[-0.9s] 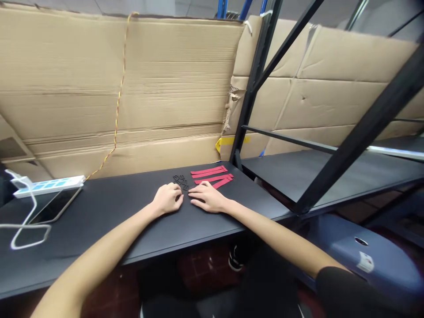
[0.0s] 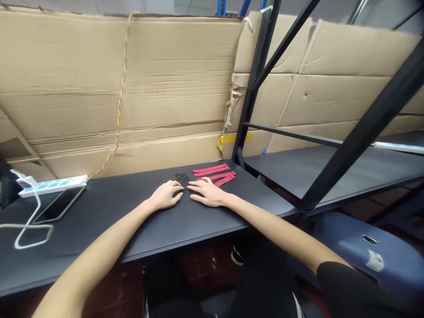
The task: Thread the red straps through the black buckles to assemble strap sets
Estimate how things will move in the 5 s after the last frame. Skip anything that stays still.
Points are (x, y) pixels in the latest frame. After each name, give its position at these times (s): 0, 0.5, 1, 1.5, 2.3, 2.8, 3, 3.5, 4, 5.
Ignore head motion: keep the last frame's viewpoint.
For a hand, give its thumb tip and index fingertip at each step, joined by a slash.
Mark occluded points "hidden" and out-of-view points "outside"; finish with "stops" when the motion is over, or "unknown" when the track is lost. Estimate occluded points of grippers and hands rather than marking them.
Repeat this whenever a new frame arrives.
red strap: (222, 181) (200, 199) (173, 201) (177, 202) (169, 205) (171, 201) (172, 196) (172, 190) (170, 191) (173, 189)
black slider buckle: hidden hidden hidden (190, 188) (179, 195) (178, 190) stops
left hand: (182, 194)/(186, 190) (183, 185)/(183, 184) (171, 193)/(173, 191) (179, 204)/(177, 204) (178, 199)/(176, 204) (178, 193)/(177, 192) (176, 190)/(177, 188) (177, 192)/(175, 193) (179, 195)/(174, 192) (178, 194)/(179, 189)
right hand: (192, 197)/(187, 187) (204, 207)/(203, 200) (182, 182)/(181, 181) (189, 193)/(190, 186) (182, 195)/(177, 191) (180, 194)/(176, 190) (179, 192)/(175, 188) (178, 193)/(174, 188) (180, 197)/(173, 190) (180, 193)/(176, 186)

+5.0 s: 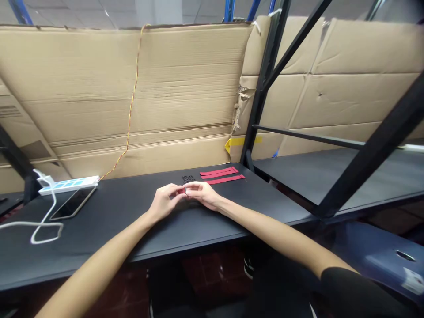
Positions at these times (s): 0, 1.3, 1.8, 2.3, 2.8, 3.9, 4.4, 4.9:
red strap: (181, 191) (171, 210) (164, 217) (161, 217) (193, 200) (182, 210) (180, 194) (180, 195)
black slider buckle: (184, 191) (183, 191) (182, 190) (187, 189) (215, 194) (215, 194) hidden hidden
black ring buckle: hidden hidden hidden hidden (189, 194) (172, 188) (175, 193) (177, 195)
left hand: (185, 195)/(187, 191) (181, 190)/(184, 191) (187, 198)/(186, 187) (184, 195)/(185, 193) (178, 198)/(176, 201) (173, 184)/(169, 189) (178, 189)/(172, 193) (180, 190)/(176, 196)
right hand: (188, 195)/(183, 188) (189, 192)/(191, 187) (188, 191)/(190, 185) (192, 189)/(193, 184) (212, 187)/(210, 185) (181, 214)/(182, 207) (178, 193)/(179, 195) (179, 194)/(178, 196)

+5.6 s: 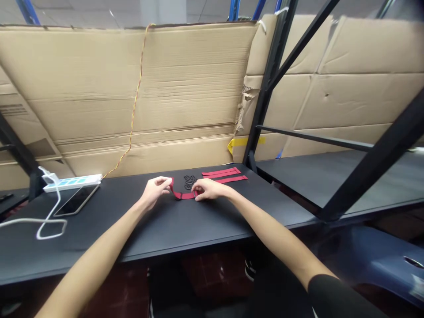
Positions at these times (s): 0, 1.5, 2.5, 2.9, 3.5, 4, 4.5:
red strap: (184, 196) (176, 192) (178, 189) (172, 187) (150, 187) stops
red strap: (228, 179) (228, 179) (228, 179) (228, 179) (182, 208) (161, 203) (159, 204)
black slider buckle: (198, 193) (181, 189) (171, 191) (164, 187) (145, 186) stops
black ring buckle: (180, 196) (173, 198) hidden hidden (140, 188) stops
left hand: (174, 181)/(172, 183) (181, 188)/(179, 189) (177, 194)/(179, 188) (171, 190)/(171, 185) (182, 196)/(184, 191) (184, 204)/(186, 200) (184, 207)/(183, 202)
right hand: (196, 201)/(192, 194) (185, 191)/(181, 187) (189, 187)/(196, 182) (198, 178)/(201, 178) (195, 196)/(195, 197) (196, 189)/(195, 186) (196, 197)/(197, 194)

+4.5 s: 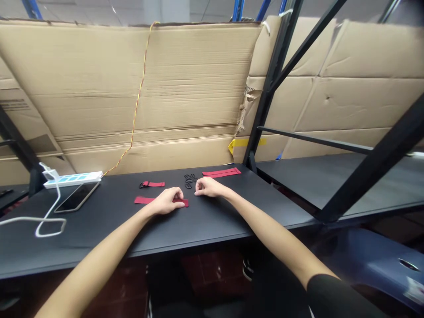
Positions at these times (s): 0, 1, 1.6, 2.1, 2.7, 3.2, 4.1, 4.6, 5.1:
red strap: (161, 201) (163, 201) (181, 192) (182, 187) (180, 187) stops
black slider buckle: (197, 191) (186, 191) (184, 189) (183, 189) stops
left hand: (184, 205)/(184, 200) (184, 189)/(185, 187) (183, 187)/(183, 187) (184, 189)/(181, 187) (181, 184)/(180, 184) (180, 183)/(179, 183) (179, 186)/(179, 188) (179, 187)/(179, 189) (181, 189)/(178, 191)
right hand: (196, 196)/(197, 193) (188, 192)/(186, 190) (186, 189)/(184, 186) (186, 190)/(182, 188) (181, 200)/(179, 187) (177, 200)/(180, 196) (177, 195)/(174, 188) (179, 196)/(175, 187) (183, 194)/(175, 186)

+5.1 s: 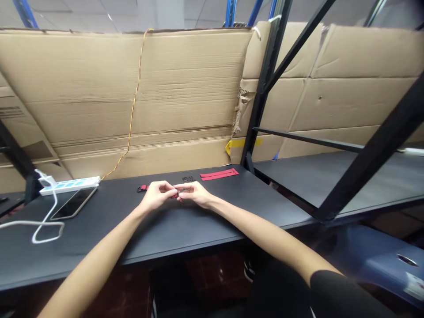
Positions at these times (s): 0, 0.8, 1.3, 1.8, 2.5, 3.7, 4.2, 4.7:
red strap: (176, 193) (173, 188) (171, 193) (189, 196) (180, 207) (183, 195) (180, 196) (182, 201)
black slider buckle: (178, 193) (175, 187) (178, 191) (210, 191) (212, 191) hidden hidden hidden
black ring buckle: hidden hidden hidden (186, 189) (176, 196) (176, 196) (177, 195) (177, 202)
left hand: (178, 192)/(175, 194) (180, 195)/(175, 187) (182, 198)/(181, 187) (175, 198)/(176, 198) (176, 200)/(176, 198) (176, 192)/(179, 192) (180, 195)/(182, 193) (164, 186)/(165, 187)
right hand: (180, 197)/(172, 189) (183, 188)/(189, 182) (180, 192)/(182, 187) (205, 190)/(204, 190) (178, 207)/(179, 202) (183, 195)/(183, 196) (182, 196)/(182, 195) (191, 205)/(190, 196)

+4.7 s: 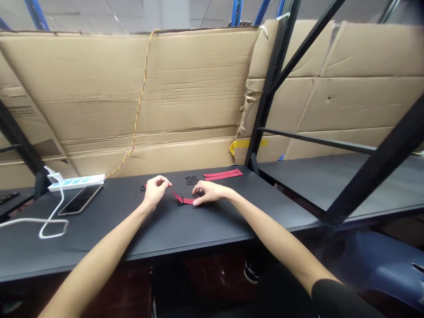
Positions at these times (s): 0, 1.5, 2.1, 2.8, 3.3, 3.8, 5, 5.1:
red strap: (185, 201) (179, 195) (180, 194) (180, 190) (183, 187) (165, 194) (153, 192) (153, 192)
red strap: (224, 176) (224, 176) (224, 176) (224, 176) (224, 176) hidden (190, 197) (190, 196)
black slider buckle: hidden (183, 188) (184, 190) (184, 189) (174, 189) (155, 194) (145, 191) (145, 191)
black ring buckle: (180, 201) (175, 200) (175, 200) hidden hidden hidden (139, 194) (139, 194)
left hand: (168, 185)/(169, 186) (183, 189)/(180, 187) (183, 191)/(180, 188) (187, 197)/(185, 186) (176, 193)/(176, 187) (157, 198)/(156, 199) (186, 204)/(186, 201) (187, 205)/(184, 204)
right hand: (194, 204)/(193, 196) (186, 192)/(182, 185) (187, 189)/(184, 189) (187, 189)/(184, 187) (190, 185)/(191, 184) unknown

